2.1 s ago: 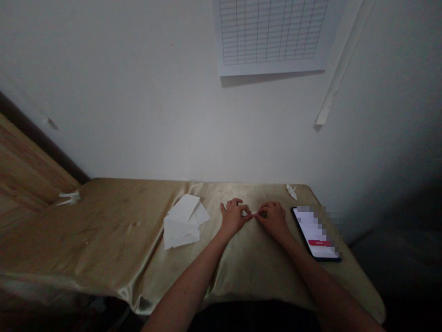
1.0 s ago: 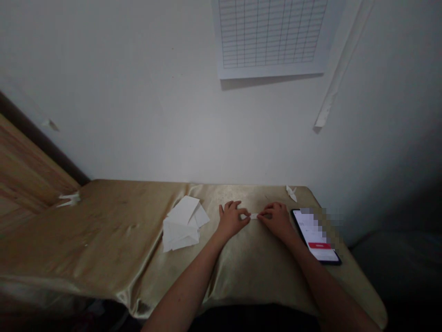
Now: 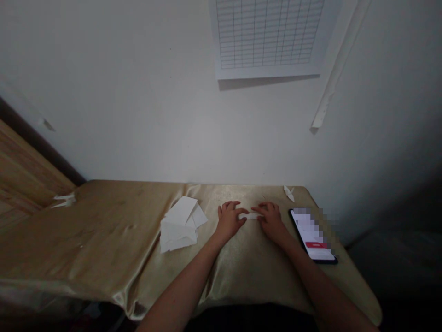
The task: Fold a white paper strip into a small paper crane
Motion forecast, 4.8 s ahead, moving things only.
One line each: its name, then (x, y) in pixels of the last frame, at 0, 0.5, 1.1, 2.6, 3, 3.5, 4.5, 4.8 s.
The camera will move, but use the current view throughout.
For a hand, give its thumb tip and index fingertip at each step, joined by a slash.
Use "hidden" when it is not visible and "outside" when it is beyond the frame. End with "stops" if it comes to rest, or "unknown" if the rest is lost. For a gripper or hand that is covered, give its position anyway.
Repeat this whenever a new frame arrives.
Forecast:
white folded origami paper: (251, 216) (250, 216) (254, 209) (252, 205) (251, 207) stops
left hand: (245, 220)/(248, 214) (246, 216)/(247, 214) (249, 213)/(250, 209) stops

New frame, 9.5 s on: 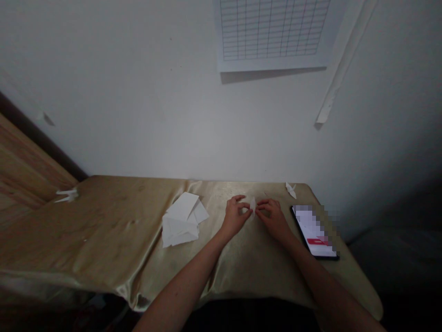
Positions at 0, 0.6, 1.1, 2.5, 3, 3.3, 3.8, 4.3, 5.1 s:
white folded origami paper: (253, 207) (254, 210) (253, 208) (255, 205) (256, 207) (256, 209) (255, 208) (255, 211) (254, 218)

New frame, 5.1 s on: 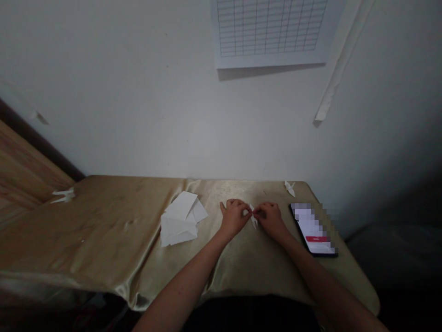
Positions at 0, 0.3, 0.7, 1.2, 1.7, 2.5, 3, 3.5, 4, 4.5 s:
right hand: (255, 215)/(254, 213) (255, 215)/(255, 215) (257, 213)/(255, 214) (255, 214)/(253, 211) (261, 211)/(260, 204) (257, 212)/(258, 211) stops

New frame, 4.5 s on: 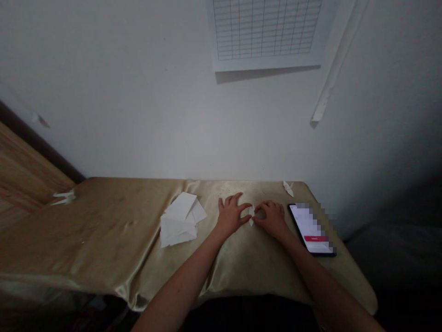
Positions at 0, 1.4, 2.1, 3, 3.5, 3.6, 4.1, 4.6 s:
left hand: (249, 218)/(251, 207) (253, 216)/(253, 211) (248, 211)/(249, 211) (245, 211)/(245, 209) (241, 210)/(243, 206) (240, 210)/(244, 205) (252, 226)/(253, 214) (251, 228)/(252, 212)

